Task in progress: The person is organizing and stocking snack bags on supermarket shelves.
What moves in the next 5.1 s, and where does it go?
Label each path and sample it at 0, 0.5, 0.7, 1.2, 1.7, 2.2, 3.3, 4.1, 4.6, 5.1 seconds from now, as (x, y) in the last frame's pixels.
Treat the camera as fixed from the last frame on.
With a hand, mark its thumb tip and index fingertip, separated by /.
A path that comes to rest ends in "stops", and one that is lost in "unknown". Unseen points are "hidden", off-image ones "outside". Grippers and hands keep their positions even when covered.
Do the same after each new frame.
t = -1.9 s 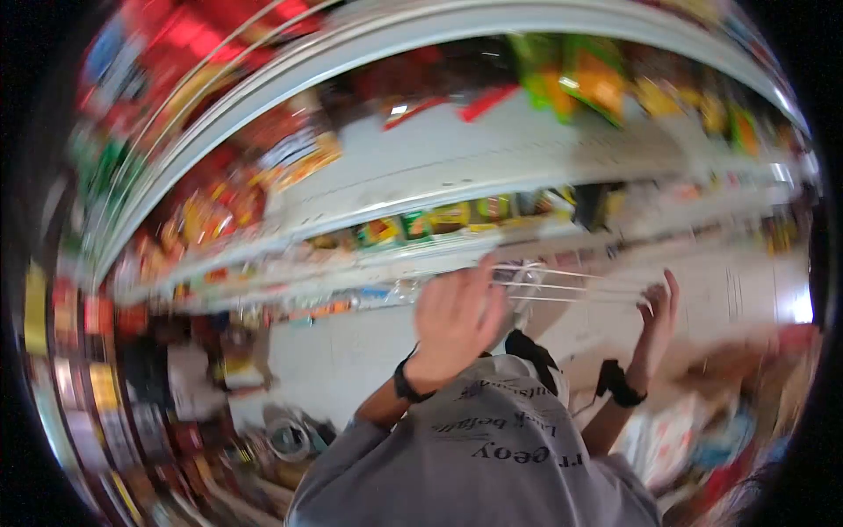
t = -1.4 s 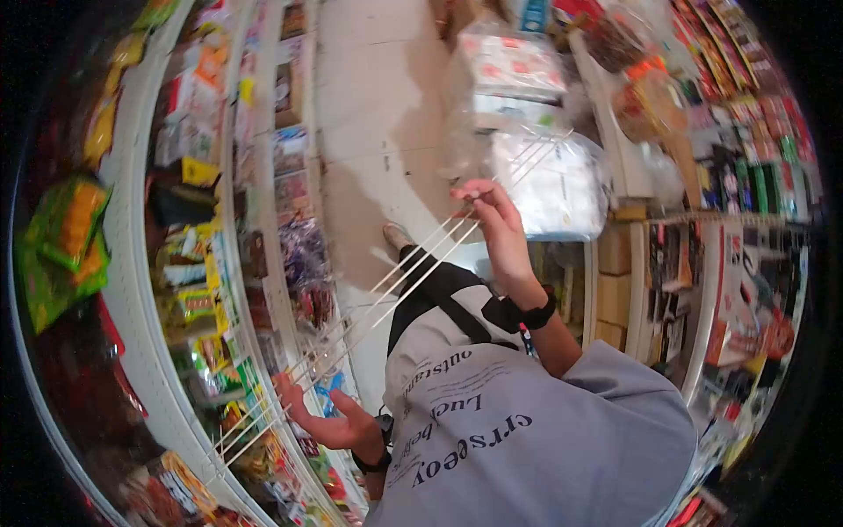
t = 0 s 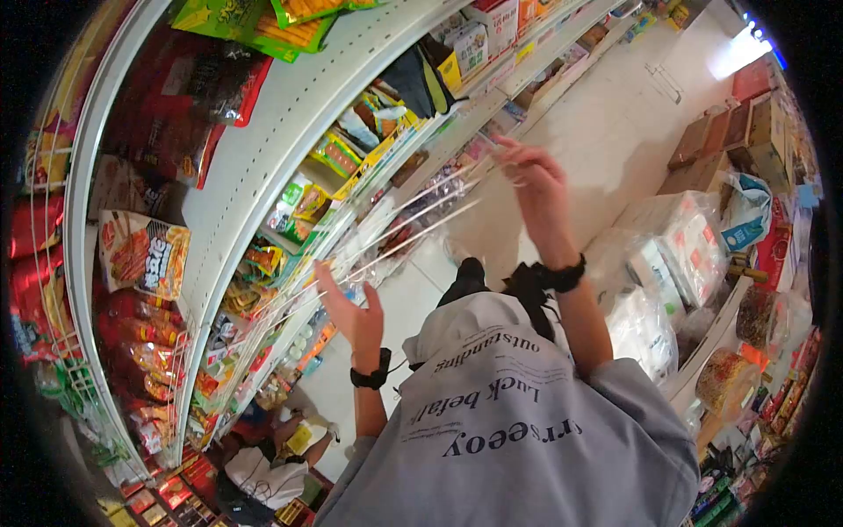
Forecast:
white wire shelf guard: (379, 246) (349, 142) (349, 138) hidden hidden hidden hidden hidden hidden hidden
bunch of green snack stick bags: (263, 21) (263, 21) (263, 21) (263, 21) (263, 21) (263, 21) outside (317, 16) (283, 51) (439, 70)
left hand: (366, 284)/(326, 265) (303, 218)/(261, 215) (286, 214)/(254, 212) (275, 203)/(268, 201) (282, 213)/(281, 215) (272, 214)/(268, 219) (228, 48)/(228, 43) (269, 5)/(255, 11) (221, 54)/(243, 43) (438, 86)/(396, 77)
right hand: (520, 169)/(514, 165) (387, 101)/(384, 112) (358, 98)/(351, 105) (359, 69)/(353, 64) (375, 70)/(366, 70) (411, 113)/(402, 114) outside outside (292, 18)/outside (512, 64)/(476, 35)

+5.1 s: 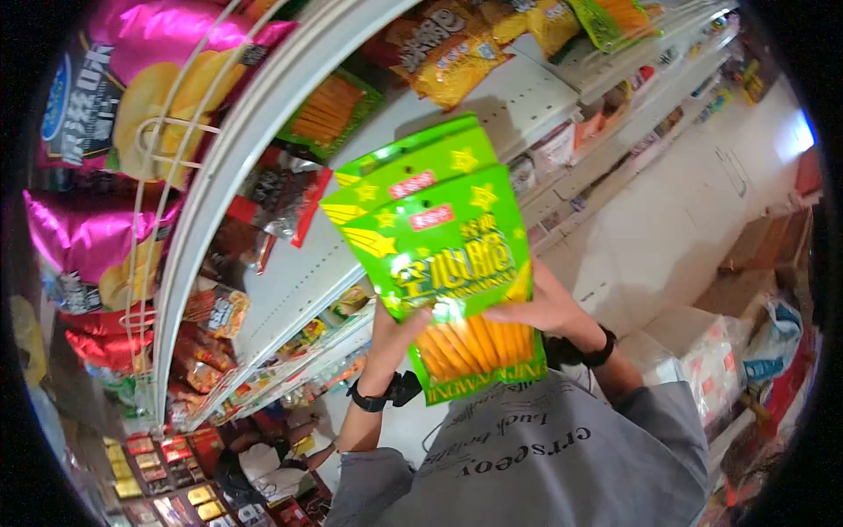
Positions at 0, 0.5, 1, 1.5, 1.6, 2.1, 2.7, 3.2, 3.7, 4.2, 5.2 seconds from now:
bunch of green snack stick bags: (448, 263) (531, 365) (577, 441) (609, 475) (618, 481) (624, 478) stops
bunch of green snack stick bags: (329, 109) (329, 109) (329, 109) (329, 109) (329, 109) (329, 109) (329, 109) (329, 109) (322, 113) (334, 111) (381, 165)
left hand: (428, 307)/(407, 269) (500, 381)/(511, 349) (565, 447)/(586, 422) (619, 482)/(628, 465) (633, 484)/(643, 466) (628, 413)/(623, 406) (587, 383)/(588, 380) (393, 268)/(401, 249) (264, 153)/(271, 139) (261, 138)/(254, 115) (236, 140)/(264, 115)
right hand: (486, 314)/(483, 241) (542, 409)/(569, 380) (573, 484)/(591, 465) (605, 503)/(604, 493) (612, 499)/(609, 489) (603, 500)/(589, 501) (628, 456)/(620, 453) (576, 319)/(573, 315) (324, 94)/(324, 83) (320, 55)/(319, 48) (395, 74)/(399, 73)

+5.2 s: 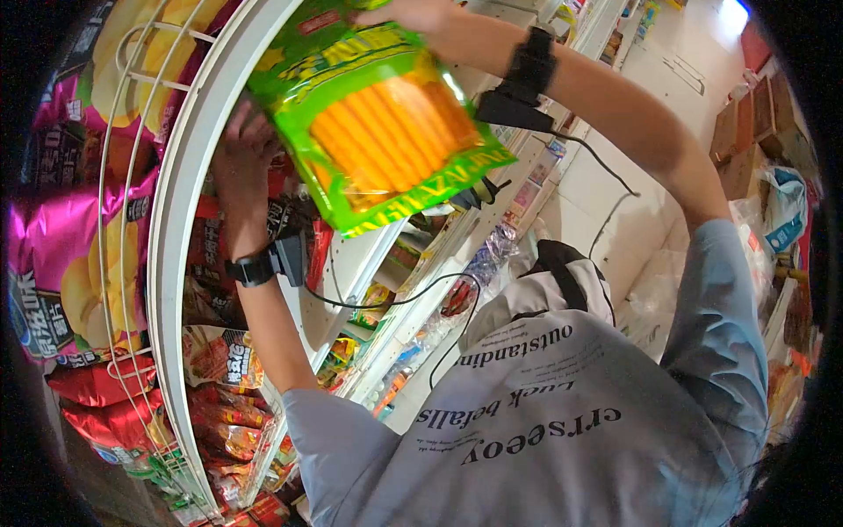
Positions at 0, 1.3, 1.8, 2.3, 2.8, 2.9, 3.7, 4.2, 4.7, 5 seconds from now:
bunch of green snack stick bags: (375, 119) (687, 402) (665, 450) (675, 427) stops
left hand: (213, 133)/(237, 105) (696, 399)/(700, 373) (715, 405)/(731, 396) (715, 394)/(724, 381) (720, 386)/(729, 364) (722, 386)/(730, 364) (717, 392)/(727, 373) (728, 384)/(737, 369) (655, 341)/(659, 338) (613, 332)/(612, 328)
right hand: (367, 28)/(368, 30) (691, 412)/(689, 405) (663, 464)/(665, 458) (675, 447)/(672, 448) (671, 449)/(663, 454) (668, 450)/(659, 456) (678, 447)/(671, 451) (658, 466)/(654, 462) (609, 413)/(598, 415) (590, 419)/(588, 414)

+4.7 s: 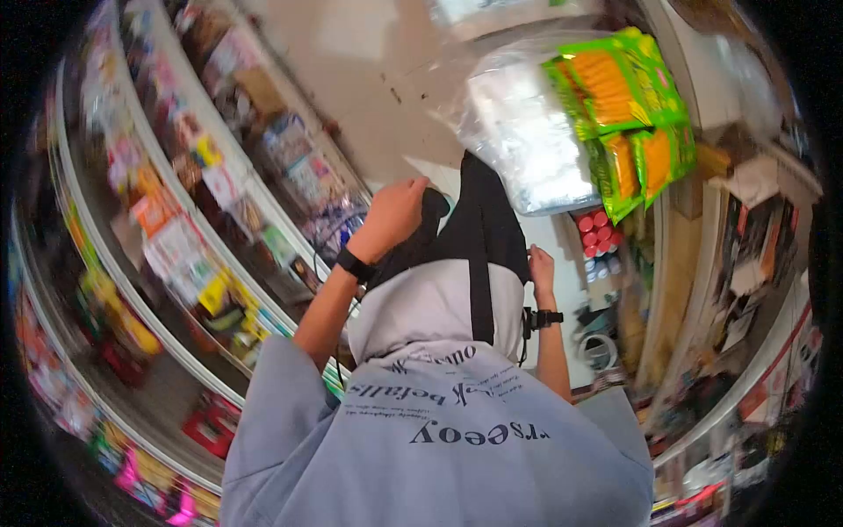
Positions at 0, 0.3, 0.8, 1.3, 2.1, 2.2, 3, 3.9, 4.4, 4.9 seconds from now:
bunch of red dried plum bags: (213, 424) (213, 424) (213, 424) (213, 424) (220, 426) (220, 415) (215, 404) (203, 414) (210, 422) (212, 423)
left hand: (419, 196)/(425, 182) (365, 264)/(363, 258) (300, 392)/(297, 385) (265, 440)/(255, 446) (230, 446)/(227, 440) (227, 432)/(225, 435) (222, 428)/(219, 437) (210, 444)/(207, 432) (226, 446)/(225, 433) (226, 447)/(219, 430)
right hand: (533, 244)/(525, 257) (531, 260)/(525, 257) (448, 233)/(450, 235) (229, 414)/(227, 407) (201, 401)/(201, 403) (197, 394)/(197, 396) (189, 378)/(187, 385) (175, 395)/(176, 393) (181, 411)/(186, 408) (182, 410)/(182, 401)

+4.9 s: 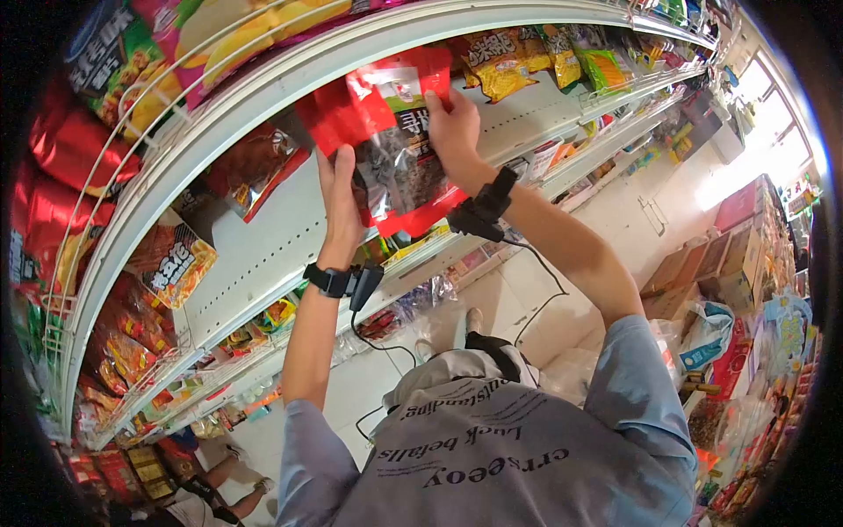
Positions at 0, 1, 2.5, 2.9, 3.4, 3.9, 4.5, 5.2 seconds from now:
bunch of red dried plum bags: (393, 145) (504, 233) (654, 380) (660, 391) (624, 428) (638, 420) (633, 430) hidden
left hand: (336, 147)/(339, 130) (448, 242)/(446, 234) (654, 374)/(653, 375) (670, 386)/(676, 391) (658, 350)/(655, 353) (654, 344)/(650, 347) (651, 340)/(651, 340) (533, 407)/(535, 402)
right hand: (429, 93)/(432, 97) (528, 218)/(514, 214) (650, 393)/(650, 395) (641, 404)/(636, 406) (620, 441)/(616, 446) (633, 429)/(631, 438) (605, 364)/(602, 362) (448, 353)/(450, 352)

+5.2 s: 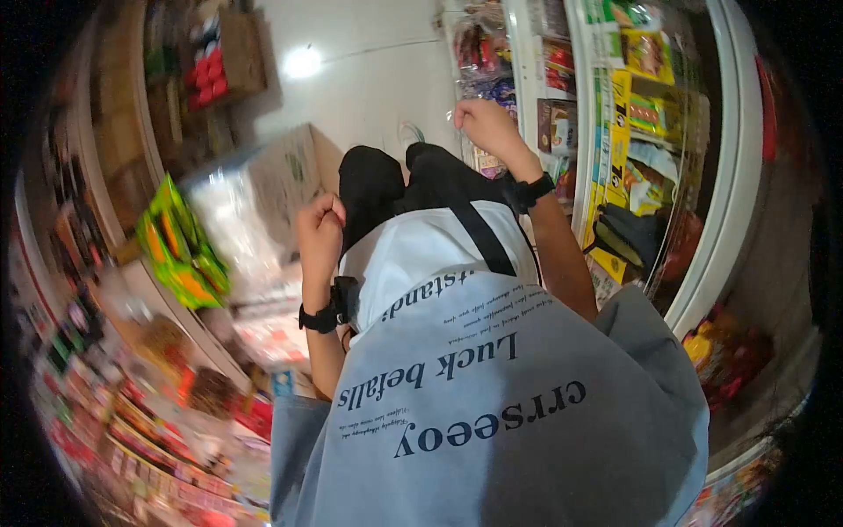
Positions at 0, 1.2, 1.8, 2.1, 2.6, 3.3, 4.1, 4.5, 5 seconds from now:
bunch of dark red beef jerky bags: hidden (774, 116) (774, 116) (774, 116) (761, 130) (769, 175) hidden hidden (690, 10)
left hand: (330, 217)/(338, 222) (446, 10)/(443, 11) unknown
right hand: (459, 117)/(456, 120) (553, 131)/(551, 134) (788, 145)/(790, 145) (791, 177)/(794, 182) (789, 184)/(792, 192) (790, 228)/(791, 223) unknown

